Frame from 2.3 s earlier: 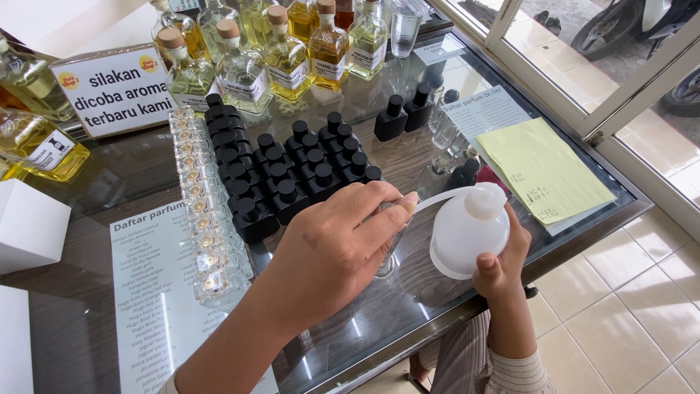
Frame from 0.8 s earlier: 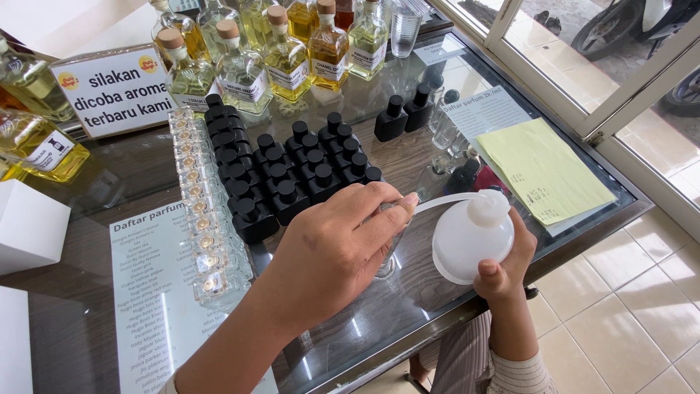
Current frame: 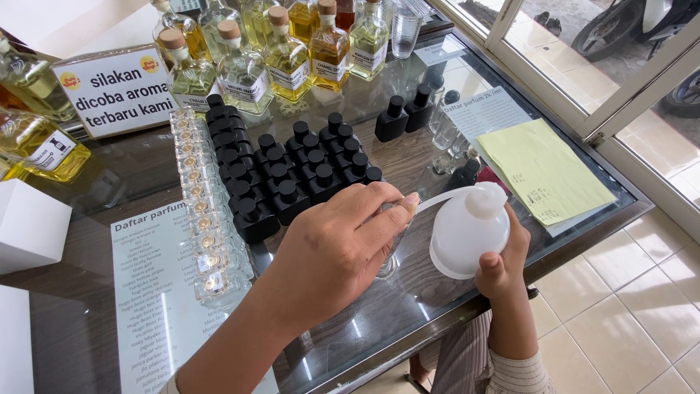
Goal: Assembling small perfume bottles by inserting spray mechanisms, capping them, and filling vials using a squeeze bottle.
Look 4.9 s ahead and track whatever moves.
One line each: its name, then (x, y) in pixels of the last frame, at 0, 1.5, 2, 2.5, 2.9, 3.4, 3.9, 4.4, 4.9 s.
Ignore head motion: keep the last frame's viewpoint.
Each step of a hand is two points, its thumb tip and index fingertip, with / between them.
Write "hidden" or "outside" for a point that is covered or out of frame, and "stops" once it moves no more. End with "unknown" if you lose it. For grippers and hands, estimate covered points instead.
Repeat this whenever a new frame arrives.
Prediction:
right hand: (487, 255)/(474, 202) (487, 260)/(477, 207) (489, 258)/(476, 201) (487, 260)/(480, 206) (486, 263)/(482, 211) (486, 264)/(482, 216) (487, 265)/(481, 219) (488, 258)/(476, 204) (486, 257)/(475, 200)

